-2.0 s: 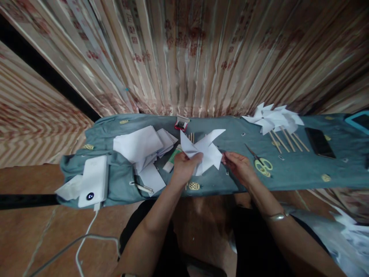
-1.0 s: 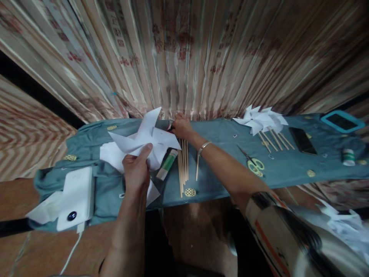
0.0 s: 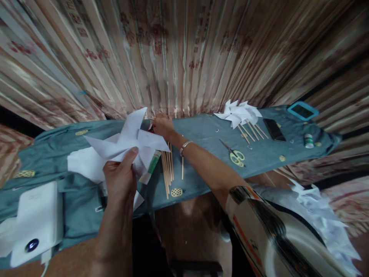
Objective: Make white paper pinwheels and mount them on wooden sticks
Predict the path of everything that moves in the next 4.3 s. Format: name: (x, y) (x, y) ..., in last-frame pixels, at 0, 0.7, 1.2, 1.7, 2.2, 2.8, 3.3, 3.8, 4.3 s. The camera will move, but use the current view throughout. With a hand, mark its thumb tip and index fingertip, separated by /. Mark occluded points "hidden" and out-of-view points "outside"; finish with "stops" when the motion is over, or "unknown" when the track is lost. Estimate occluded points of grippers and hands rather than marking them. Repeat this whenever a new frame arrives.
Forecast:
white paper pinwheel: (134, 146) (143, 145) (175, 153) (199, 156) (201, 156) (201, 155) (208, 154) (211, 156) (210, 156)
small metal thumbtack: hidden hidden (204, 160) hidden hidden hidden (224, 158) (214, 158) (213, 158)
left hand: (138, 147)/(132, 147) (148, 146)/(140, 143) (179, 156)/(174, 153) (201, 159)/(196, 157) (205, 159)/(200, 156) (207, 156)/(202, 154) (211, 157)/(207, 157) (214, 159)/(212, 160) (212, 159)/(211, 161)
right hand: (155, 126)/(155, 126) (158, 116)/(158, 122) (206, 158)/(207, 160) (209, 162)/(213, 161) (215, 166)/(216, 169) (219, 169)/(213, 168) (225, 160)/(226, 160) (216, 159)/(217, 160) (215, 160)/(216, 159)

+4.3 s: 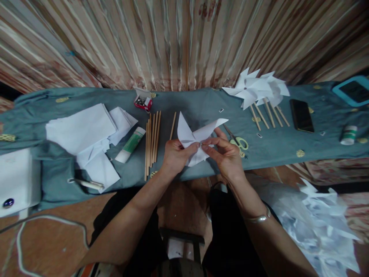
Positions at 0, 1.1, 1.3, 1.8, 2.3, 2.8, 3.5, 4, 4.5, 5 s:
white paper pinwheel: (198, 141) (197, 142) (197, 142) (197, 142) (197, 142) (197, 142) (201, 147) (203, 151) (206, 153) (210, 155)
small metal thumbtack: (201, 144) (200, 145) (200, 145) (199, 145) (199, 146) (199, 145) (203, 149) (205, 154) hidden hidden
left hand: (199, 145)/(197, 147) (200, 147)/(198, 146) (200, 146)/(198, 146) (199, 146)/(197, 146) (199, 145)/(197, 145) (199, 146)/(197, 147) (205, 149)/(199, 149) (208, 154)/(200, 153) (209, 156)/(203, 156) (211, 156)/(207, 159)
right hand: (203, 146)/(204, 145) (201, 148)/(202, 147) (201, 148)/(201, 147) (200, 149)/(202, 147) (201, 149)/(201, 148) (200, 148)/(203, 148) (204, 151)/(209, 135) (207, 155)/(211, 143) (209, 157)/(213, 146) (213, 157)/(214, 146)

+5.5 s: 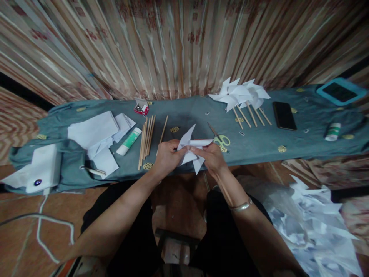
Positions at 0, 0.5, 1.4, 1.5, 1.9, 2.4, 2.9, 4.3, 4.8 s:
white paper pinwheel: (190, 147) (195, 147) (209, 142) (210, 141) (209, 143) (208, 143) (208, 143) (193, 146) (186, 141)
small metal thumbtack: hidden hidden hidden hidden hidden (208, 146) (208, 145) (194, 148) (186, 142)
left hand: (189, 147)/(188, 152) (193, 146)/(191, 152) (212, 145)/(206, 142) (212, 145)/(207, 142) (209, 146)/(205, 143) (209, 146)/(204, 144) (210, 147)/(205, 145) (195, 150)/(193, 148) (187, 144)/(185, 142)
right hand: (189, 148)/(191, 143) (194, 149)/(195, 143) (211, 143)/(216, 138) (212, 143)/(217, 138) (211, 144)/(214, 138) (210, 145)/(213, 139) (210, 145)/(214, 140) (193, 150)/(198, 141) (198, 134)/(202, 131)

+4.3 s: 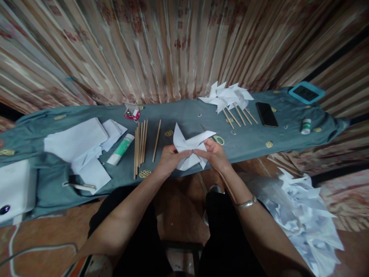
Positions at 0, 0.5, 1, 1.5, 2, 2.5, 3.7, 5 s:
white paper pinwheel: (191, 148) (184, 145) (179, 145) (171, 146) (193, 128) (181, 148) (186, 157) (186, 156)
wooden stick: (157, 141) (157, 141) (157, 141) (157, 141) (156, 144) (159, 131) (190, 151) hidden
small metal thumbtack: (193, 151) (184, 145) (179, 147) hidden hidden hidden hidden hidden
left hand: (194, 152)/(190, 150) (186, 147)/(183, 145) (181, 147)/(179, 144) (173, 148)/(172, 148) (156, 128)/(158, 127) (166, 130)/(166, 127) (187, 150)/(188, 151) (186, 152)/(182, 155)
right hand: (192, 152)/(195, 144) (196, 136)/(199, 133) (179, 148)/(182, 144) (170, 148)/(172, 145) (192, 130)/(195, 126) (184, 151)/(183, 146) (202, 159)/(195, 153) (198, 155)/(192, 155)

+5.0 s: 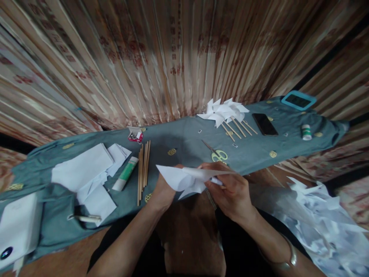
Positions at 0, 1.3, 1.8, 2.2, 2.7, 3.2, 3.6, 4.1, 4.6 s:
white paper pinwheel: (193, 179) (190, 185) (196, 174) (194, 168) (189, 170) (189, 169) (195, 165) (190, 166) (191, 166)
wooden stick: hidden (196, 174) (186, 186) (178, 195) (170, 206) (171, 204) (184, 200) stops
left hand: (192, 175)/(188, 177) (191, 178)/(191, 179) (197, 178)/(192, 177) (194, 174)/(191, 172) (192, 179)/(186, 175) (190, 177)/(186, 175) (195, 186)/(195, 194) (193, 187)/(193, 198) (193, 187)/(195, 190)
right hand: (205, 177)/(199, 178) (207, 187)/(200, 179) (201, 174)/(201, 177) (195, 168)/(196, 168) (189, 173)/(191, 168) (189, 170)/(190, 168) (196, 167)/(197, 165) (191, 168)/(193, 166) (190, 167)/(192, 167)

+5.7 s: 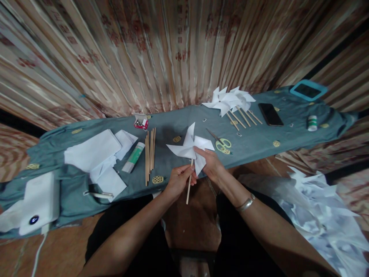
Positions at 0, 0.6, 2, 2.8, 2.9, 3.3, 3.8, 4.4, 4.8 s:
white paper pinwheel: (193, 148) (186, 141) (183, 132) (196, 132) (197, 132) (196, 132) (199, 132) (200, 134) (196, 131)
wooden stick: (190, 181) (183, 173) (185, 162) (193, 163) (193, 163) (194, 163) (194, 163) (194, 164) (193, 160)
small metal thumbtack: hidden (186, 141) (183, 131) (196, 132) (197, 132) (196, 132) (199, 132) (200, 134) (196, 131)
left hand: (198, 165)/(197, 177) (190, 160)/(189, 168) (187, 154)/(188, 157) (198, 159)/(195, 156) (198, 159)/(196, 156) (199, 159)/(196, 156) (200, 160)/(197, 157) (200, 161)/(196, 157) (199, 158)/(195, 154)
right hand: (193, 147)/(194, 152) (197, 145)/(195, 154) (179, 179)/(187, 184) (208, 141)/(208, 143) (209, 140)/(209, 142) (208, 140)/(210, 146) (215, 135)/(212, 140) (215, 133)/(213, 141) (210, 138)/(208, 149)

